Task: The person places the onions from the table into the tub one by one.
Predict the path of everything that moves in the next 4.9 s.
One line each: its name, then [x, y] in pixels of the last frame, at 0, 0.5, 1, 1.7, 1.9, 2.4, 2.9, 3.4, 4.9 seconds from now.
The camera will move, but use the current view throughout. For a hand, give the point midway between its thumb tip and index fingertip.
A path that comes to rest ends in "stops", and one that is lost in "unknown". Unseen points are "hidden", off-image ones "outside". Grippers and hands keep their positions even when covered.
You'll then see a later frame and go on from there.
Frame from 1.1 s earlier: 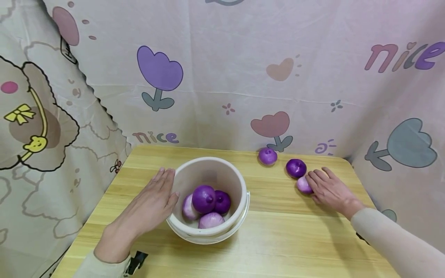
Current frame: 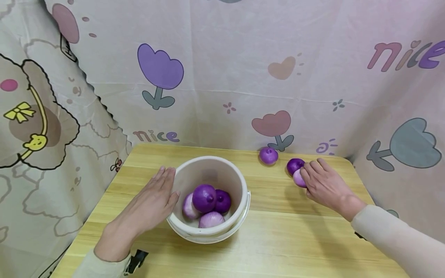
pale purple onion: [303, 178] [289, 172] [266, 156] [223, 169] [221, 173] [219, 176] [224, 190] stops
right hand: [302, 179] [292, 172] [272, 157] [224, 170] [222, 172] [221, 172] [225, 170] [227, 171] [293, 151]

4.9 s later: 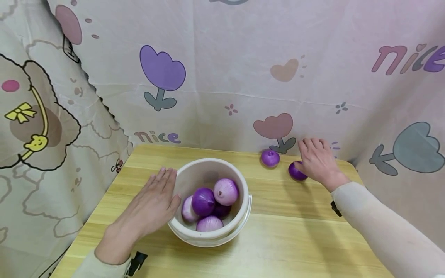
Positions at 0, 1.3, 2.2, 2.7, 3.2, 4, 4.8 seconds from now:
dark purple onion: [298, 171] [297, 172] [298, 162] [292, 159] [280, 151] [243, 148] [215, 172]
right hand: [295, 153] [298, 174] [299, 166] [294, 161] [282, 153] [243, 150] [213, 173]

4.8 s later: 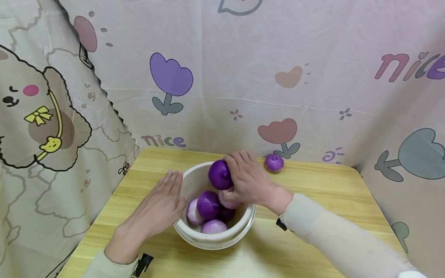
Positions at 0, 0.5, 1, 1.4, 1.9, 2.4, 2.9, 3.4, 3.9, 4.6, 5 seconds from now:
dark purple onion: [221, 175] [216, 178] [211, 181] stops
right hand: [219, 176] [216, 176] [218, 176] [220, 173] [249, 154] [273, 156] [277, 160] [273, 163] [273, 165] [270, 165] [268, 165]

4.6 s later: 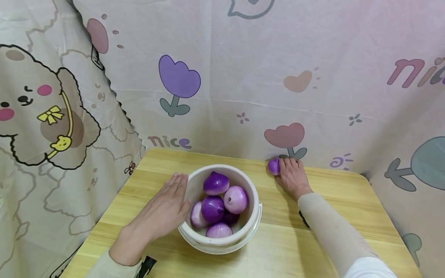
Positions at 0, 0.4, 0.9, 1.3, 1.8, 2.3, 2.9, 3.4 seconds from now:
medium purple onion: [276, 166] [275, 166] [276, 166] [274, 163] [275, 155] [255, 167] [233, 189] [223, 225]
right hand: [276, 169] [274, 168] [275, 168] [275, 166] [277, 159] [259, 170] [235, 190] [236, 197]

